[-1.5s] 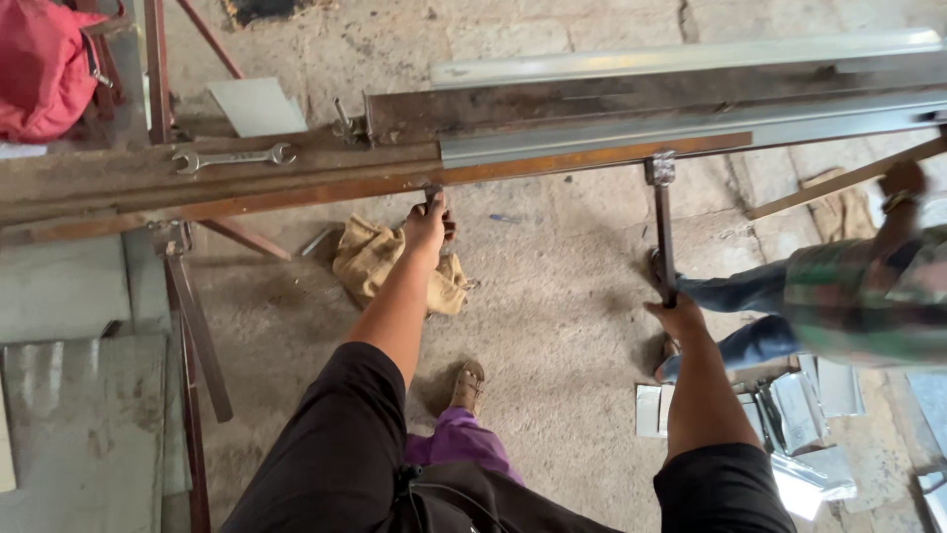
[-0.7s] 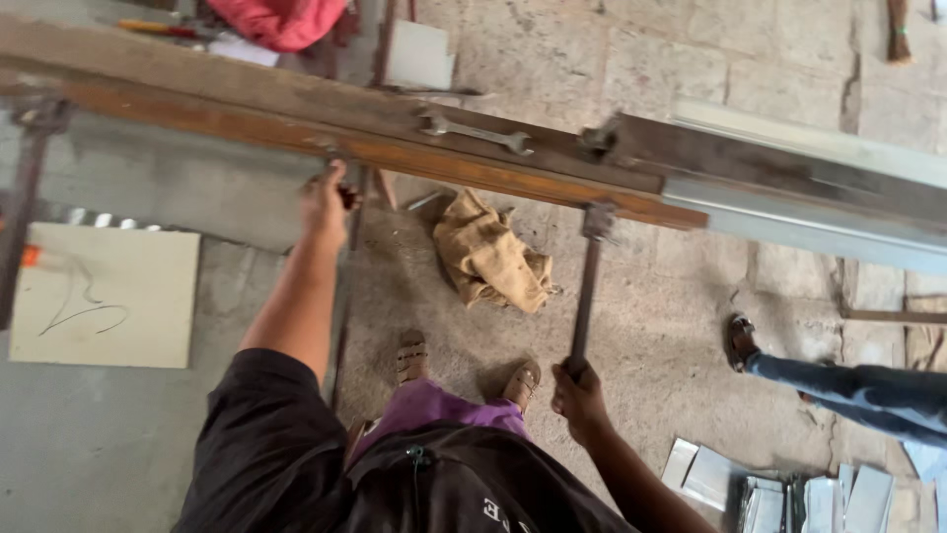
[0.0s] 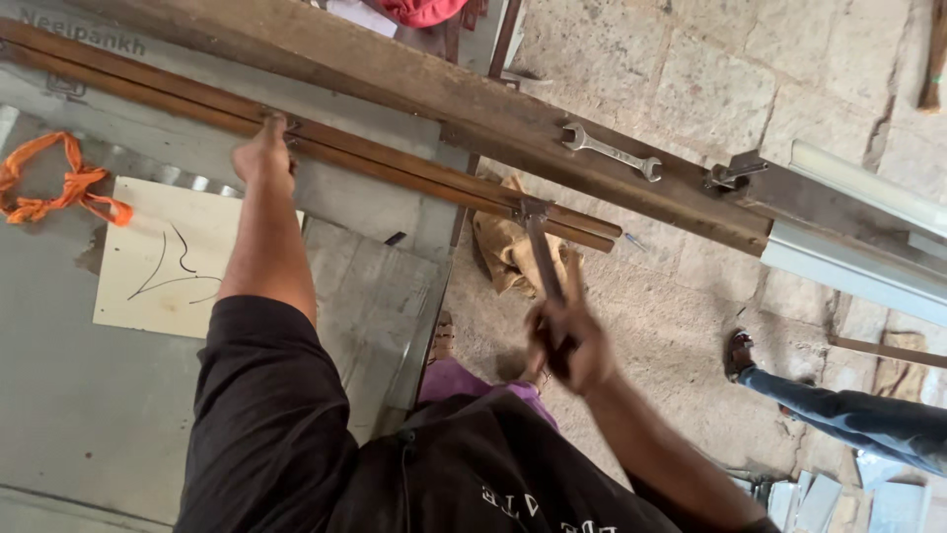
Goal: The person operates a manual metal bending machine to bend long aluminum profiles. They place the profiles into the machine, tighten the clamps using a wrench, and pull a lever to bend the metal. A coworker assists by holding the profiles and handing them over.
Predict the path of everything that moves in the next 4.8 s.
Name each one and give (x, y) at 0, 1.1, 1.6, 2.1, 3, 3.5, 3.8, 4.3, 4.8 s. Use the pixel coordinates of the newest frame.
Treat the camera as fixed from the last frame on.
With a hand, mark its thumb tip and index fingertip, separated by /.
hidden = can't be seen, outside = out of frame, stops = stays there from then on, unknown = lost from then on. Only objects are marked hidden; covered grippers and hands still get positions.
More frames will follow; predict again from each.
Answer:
long rusty bending bar with lever handles: (281, 130) (223, 164) stops
silver open-ended wrench: (611, 152) (607, 175) (636, 204) (616, 180) (608, 196) (640, 191) (668, 196) (724, 214) (710, 136)
metal clamp bolt with nut: (722, 178) (722, 178) (722, 178) (722, 178) (722, 178) (685, 187) (702, 192) (696, 188) (658, 191)
left hand: (276, 111)/(282, 135) (561, 191)/(577, 157) (575, 193)/(566, 204) (594, 165)/(583, 163) (594, 189)/(586, 184) (601, 197)/(600, 196) (599, 273)/(598, 274) (544, 218)/(544, 216) (588, 138)/(587, 136)
right hand: (555, 299)/(559, 259) (626, 251)/(608, 243) (683, 301)/(666, 295) (679, 292)/(665, 285) (662, 270)/(656, 261) (553, 222)/(547, 197) (548, 228)/(552, 199) (678, 270)/(680, 280) (685, 54)/(672, 56)

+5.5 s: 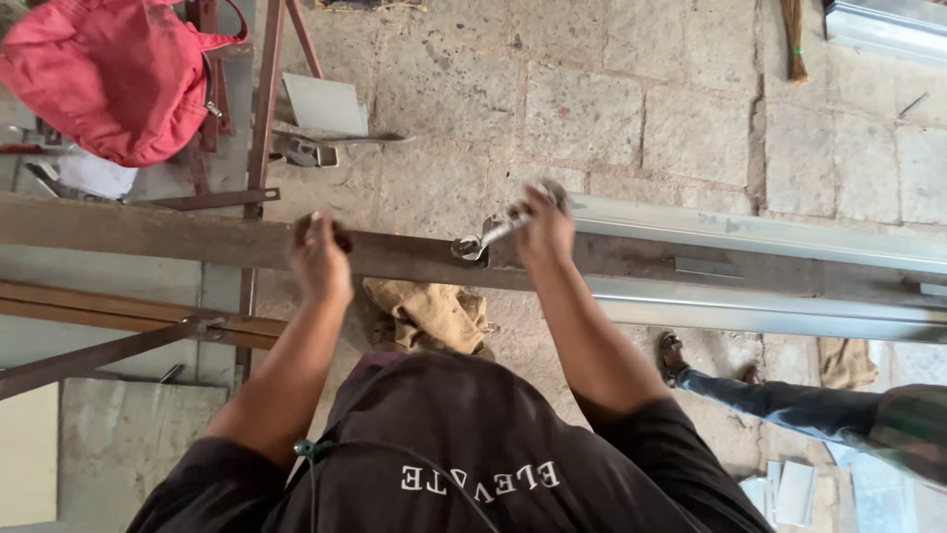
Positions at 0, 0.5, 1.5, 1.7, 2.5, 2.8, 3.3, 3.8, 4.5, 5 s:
silver open-ended wrench: (507, 227) (425, 259) (382, 270) (369, 273) stops
long silver sheet-metal profile: (777, 308) (777, 308) (777, 308) (777, 308) (779, 320) (788, 329) (801, 347) (808, 322) (801, 322) (798, 323)
left hand: (321, 214)/(331, 220) (394, 268)/(408, 271) (385, 272)/(377, 240) (444, 211)/(447, 187) (417, 272)/(418, 273) (471, 265)/(439, 236) (490, 261)/(464, 239) (546, 352)/(530, 306) (424, 177)/(422, 160) (429, 168)/(424, 155)
right hand: (527, 188)/(541, 175) (479, 315)/(475, 310) (519, 270)/(532, 227) (529, 281)/(544, 245) (633, 334)/(638, 321) (656, 326)/(655, 319) (629, 301)/(628, 300) (640, 290)/(638, 290) (632, 291)/(630, 286) (621, 288)/(617, 283)

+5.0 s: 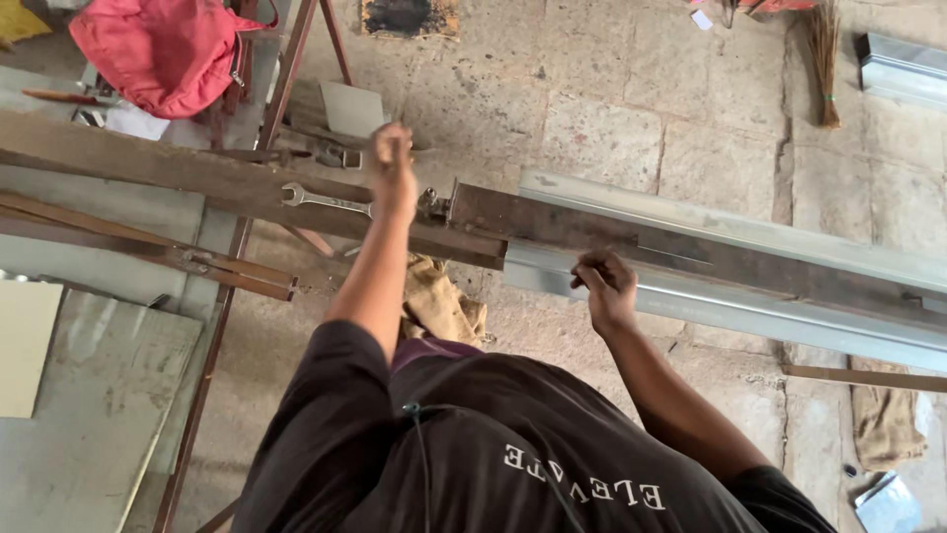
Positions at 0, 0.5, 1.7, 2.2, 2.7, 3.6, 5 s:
long silver sheet-metal profile: (762, 303) (753, 310) (813, 352) (737, 342) (785, 430) outside hidden
left hand: (405, 138)/(407, 133) (415, 144)/(418, 140) (531, 304)/(522, 305) (554, 306)/(553, 306) (554, 390)/(546, 384) (858, 428)/(818, 399) (652, 466)/(632, 449)
right hand: (584, 265)/(581, 261) (559, 253)/(556, 251) (729, 335)/(735, 331) (807, 364)/(792, 357) (822, 454)/(806, 448) outside outside

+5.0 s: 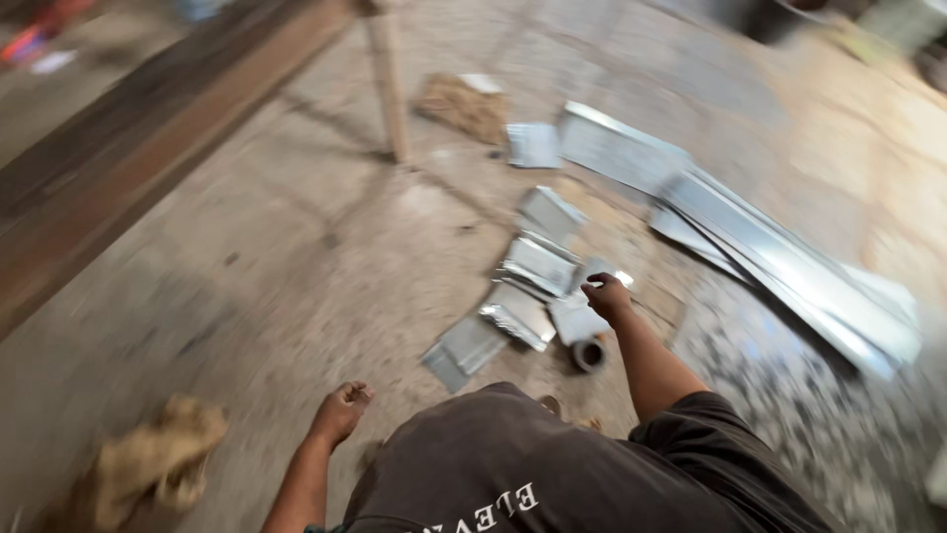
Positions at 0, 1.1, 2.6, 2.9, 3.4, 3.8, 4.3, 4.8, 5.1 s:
long silver sheet-metal profile: hidden (133, 223) (133, 223) (133, 223) (133, 223) (172, 268) (172, 238) (170, 239) (84, 254)
long dark steel clamping beam: (133, 126) (133, 126) (89, 174) (111, 182) (155, 216) (136, 225) stops
left hand: (371, 391)/(363, 389) (31, 328)/(63, 320) outside/(12, 314) outside/(9, 315) (3, 344)/(45, 341) (83, 380)/(73, 385) (100, 350)/(84, 351) (107, 342)/(93, 343) (79, 340)/(46, 328)
right hand: (573, 283)/(580, 276) (324, 74)/(326, 75) outside/(291, 16) outside/(297, 25) (306, 40)/(310, 50) (309, 172)/(308, 154) (300, 153)/(308, 143) (297, 132)/(298, 121) (182, 146)/(189, 136)

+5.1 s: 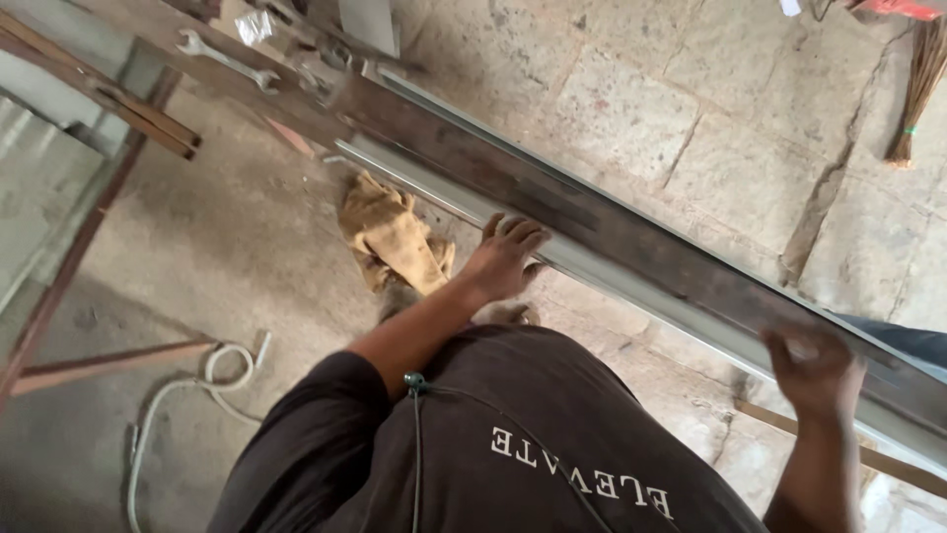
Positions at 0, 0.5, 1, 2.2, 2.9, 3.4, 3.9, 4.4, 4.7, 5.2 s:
long rusty bending bar with lever handles: (74, 74) (74, 74) (74, 74) outside outside outside outside (168, 26) (248, 71) (329, 106)
long silver sheet-metal profile: (651, 296) (473, 108) stops
left hand: (540, 268)/(543, 234) (427, 213)/(442, 161) (258, 207)/(252, 176) outside outside outside outside outside/(196, 11) (256, 21)/(264, 46) outside
right hand: (769, 330)/(780, 333) (259, 247)/(279, 229) outside outside outside/(210, 14) outside/(241, 23) (249, 12)/(270, 50) (466, 126)/(459, 162) (593, 195)/(572, 210) unknown

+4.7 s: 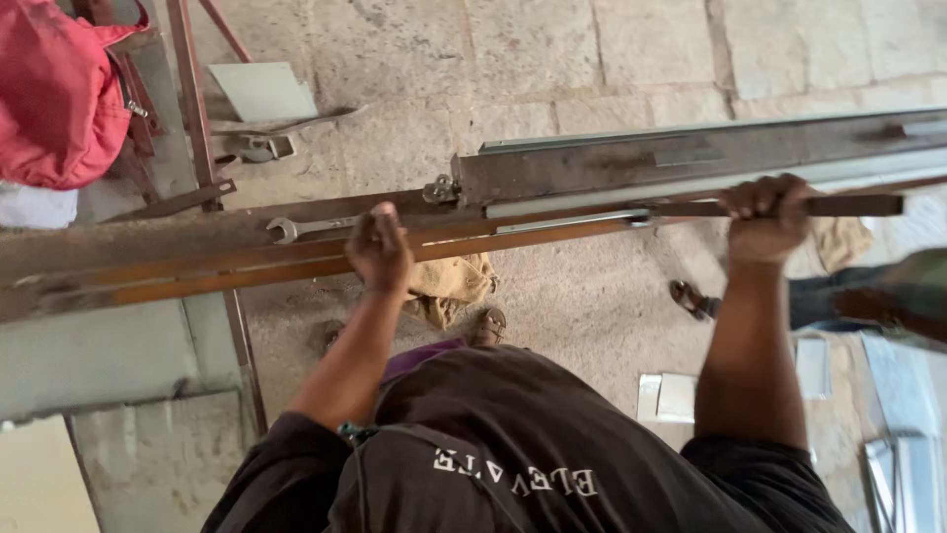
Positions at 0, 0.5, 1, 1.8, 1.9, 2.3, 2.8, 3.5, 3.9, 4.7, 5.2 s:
long rusty bending bar with lever handles: (377, 252) (546, 253) (791, 256) (913, 263) (920, 260) (866, 229) (755, 186) (734, 153) (734, 144) (718, 136) (726, 163)
metal clamp bolt with nut: (440, 191) (440, 191) (440, 191) (440, 191) (440, 191) (440, 191) (440, 191) (391, 189) (400, 194) stops
left hand: (383, 207)/(398, 224) (286, 305)/(235, 305) (453, 226)/(473, 218) (492, 224)/(486, 238) (420, 207)/(408, 211) (341, 155)/(326, 151) (351, 157)/(350, 153) (384, 185)/(396, 173) (382, 135)/(372, 127) (387, 152)/(370, 129) (398, 172)/(384, 141)

